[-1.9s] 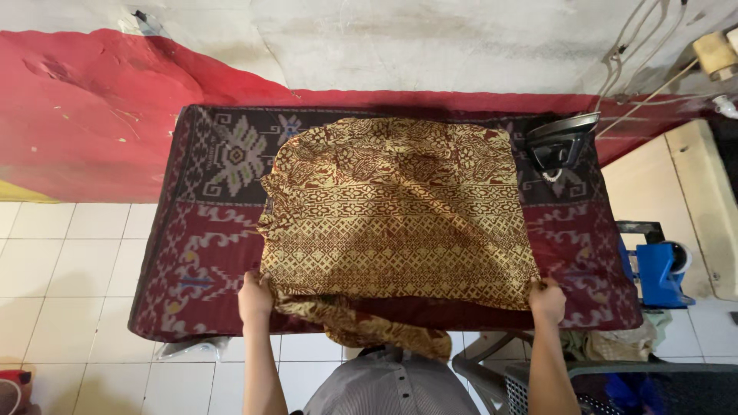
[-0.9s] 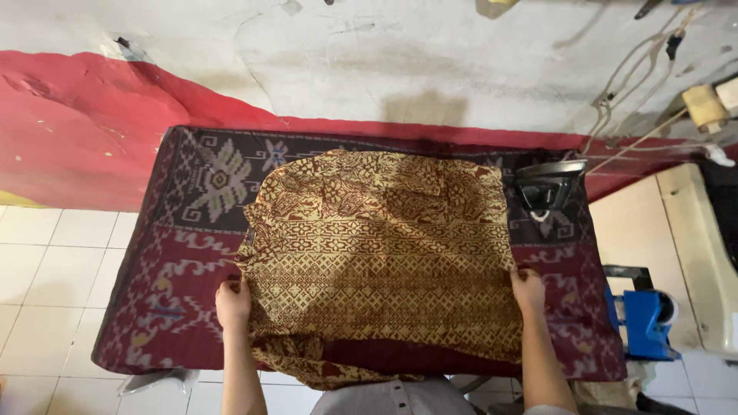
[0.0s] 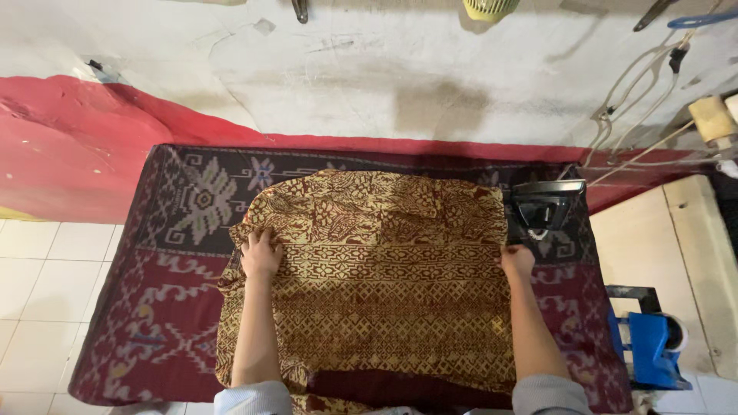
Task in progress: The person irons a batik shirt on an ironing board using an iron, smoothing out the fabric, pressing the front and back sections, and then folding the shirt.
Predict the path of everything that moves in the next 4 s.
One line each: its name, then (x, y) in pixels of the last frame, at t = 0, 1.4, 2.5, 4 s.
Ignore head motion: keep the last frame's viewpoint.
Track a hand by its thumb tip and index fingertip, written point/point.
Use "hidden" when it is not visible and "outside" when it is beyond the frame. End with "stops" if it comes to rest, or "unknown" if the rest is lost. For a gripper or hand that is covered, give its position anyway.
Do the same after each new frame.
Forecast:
gold and brown batik shirt: (369, 277) (366, 272) (367, 276) (361, 291)
left hand: (281, 247)/(266, 228) (295, 183)/(284, 164) (263, 323)/(245, 307) (220, 382)/(209, 378)
right hand: (496, 243)/(502, 247) (462, 185)/(463, 171) (371, 326)/(381, 295) (436, 376)/(447, 372)

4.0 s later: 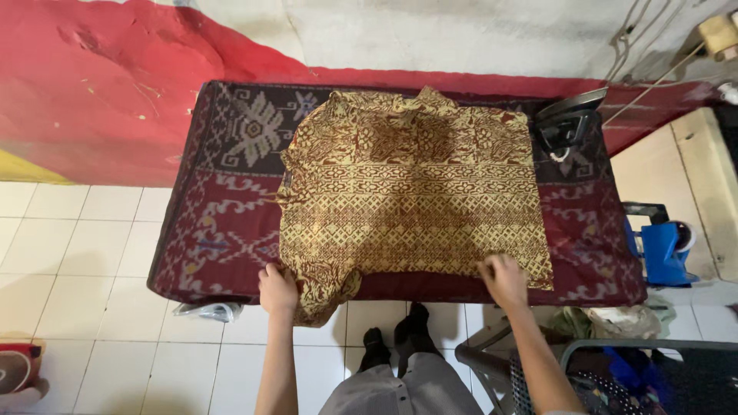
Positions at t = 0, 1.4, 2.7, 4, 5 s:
black corded clothes iron: (566, 123) (578, 110) (505, 198) (523, 132) (521, 171)
left hand: (289, 269)/(278, 267) (401, 213)/(374, 193) (416, 199)/(409, 176) (457, 171)/(446, 155) (461, 170)/(453, 152)
right hand: (477, 266)/(486, 264) (583, 113)/(593, 119) (506, 170)/(524, 178) (528, 98)/(543, 107) (524, 159)/(544, 158)

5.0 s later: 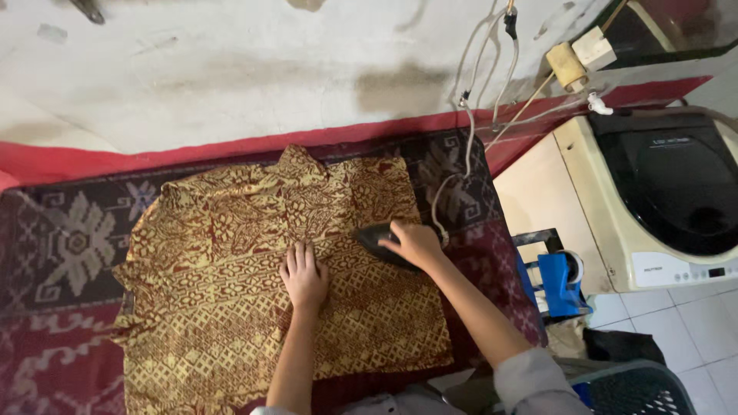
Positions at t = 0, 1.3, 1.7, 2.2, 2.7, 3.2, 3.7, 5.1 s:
black corded clothes iron: (390, 244) (410, 349) (301, 363) (413, 353) (318, 362) (249, 370) (185, 382) (292, 324)
left hand: (319, 262)/(307, 243) (150, 405)/outside (129, 414)/(138, 413) (130, 412)/outside (136, 411)/(145, 412) outside outside (185, 369)/(162, 353)
right hand: (382, 243)/(403, 237) (399, 352)/(414, 336) (281, 364)/(302, 359) (402, 349)/(421, 340) (304, 369)/(321, 355) (237, 372)/(260, 360) (168, 387)/(194, 366) (279, 313)/(303, 311)

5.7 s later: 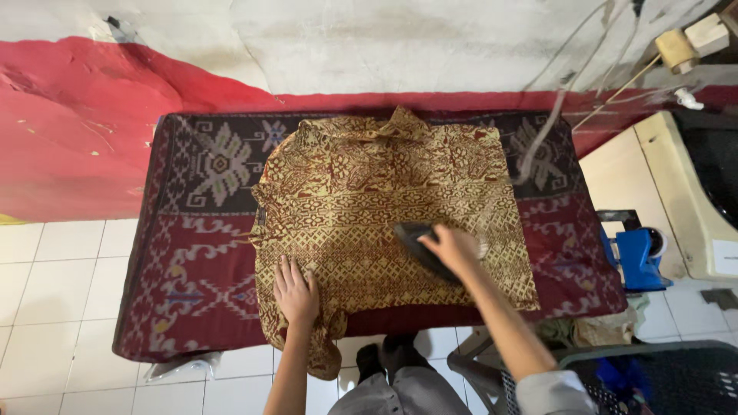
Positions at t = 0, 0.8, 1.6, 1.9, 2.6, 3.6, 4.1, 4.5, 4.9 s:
black corded clothes iron: (430, 250) (442, 196) (417, 161) (463, 148) (490, 163) (394, 158) (365, 178) (346, 179) (312, 203)
left hand: (309, 272)/(291, 258) (351, 216)/(337, 206) (374, 214)/(362, 196) (374, 210)/(361, 195) (375, 206)/(361, 194) (289, 232)/(265, 222) (268, 221)/(259, 225) (263, 221)/(260, 221) (256, 192)/(255, 189)
right hand: (421, 239)/(437, 244) (434, 184)/(450, 189) (404, 149)/(421, 148) (457, 126)/(475, 131) (487, 146)/(506, 146) (380, 148)/(399, 146) (354, 170)/(375, 168) (334, 167)/(352, 168) (303, 197)/(317, 182)

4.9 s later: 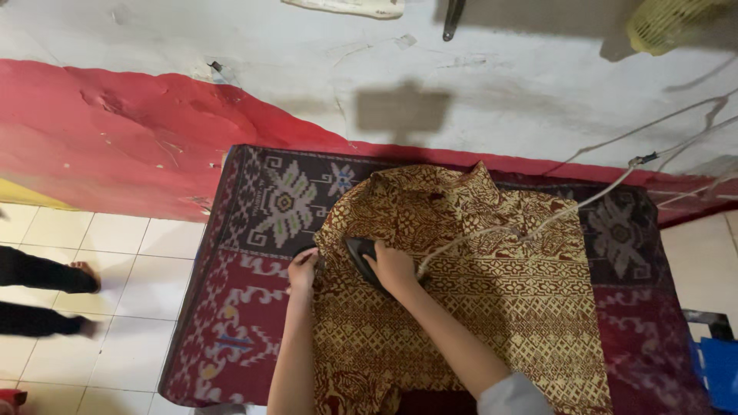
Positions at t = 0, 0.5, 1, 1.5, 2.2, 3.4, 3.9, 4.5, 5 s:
black corded clothes iron: (375, 264) (358, 245) (411, 235) (362, 227) (356, 233) (475, 222) (443, 233) (574, 242) (560, 299)
left hand: (319, 244)/(317, 239) (302, 232)/(297, 229) (331, 228)/(325, 223) (356, 193)/(349, 189) (347, 185)/(342, 174) (367, 225)/(359, 207) (407, 256)/(394, 234) (407, 273)/(389, 254) (422, 312)/(403, 295)
right hand: (367, 257)/(382, 241) (349, 237)/(366, 233) (407, 221)/(423, 223) (351, 224)/(370, 221) (347, 232)/(361, 222) (468, 196)/(486, 210) (440, 218)/(461, 223) (580, 221)/(597, 232) (559, 292)/(577, 286)

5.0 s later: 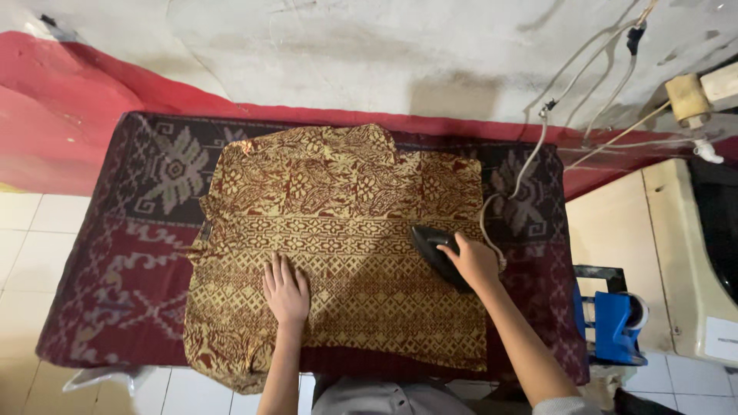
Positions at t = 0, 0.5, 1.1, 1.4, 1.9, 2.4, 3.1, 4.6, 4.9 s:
black corded clothes iron: (444, 256) (383, 278) (248, 289) (224, 302) (295, 317) (402, 326) (483, 258) (540, 236) (539, 237)
left hand: (298, 272)/(281, 255) (270, 293)/(249, 277) (196, 317)/(197, 321) (184, 320)/(194, 317) (199, 319)/(172, 320) (273, 295)/(251, 280) (351, 266)/(337, 248) (362, 259)/(344, 236) (363, 259)/(345, 235)
right hand: (442, 249)/(462, 243) (376, 272)/(396, 266) (225, 285)/(249, 274) (205, 300)/(224, 288) (284, 315)/(307, 307) (396, 316)/(419, 310) (484, 239)/(506, 246) (540, 245)/(552, 244) (533, 250)/(545, 249)

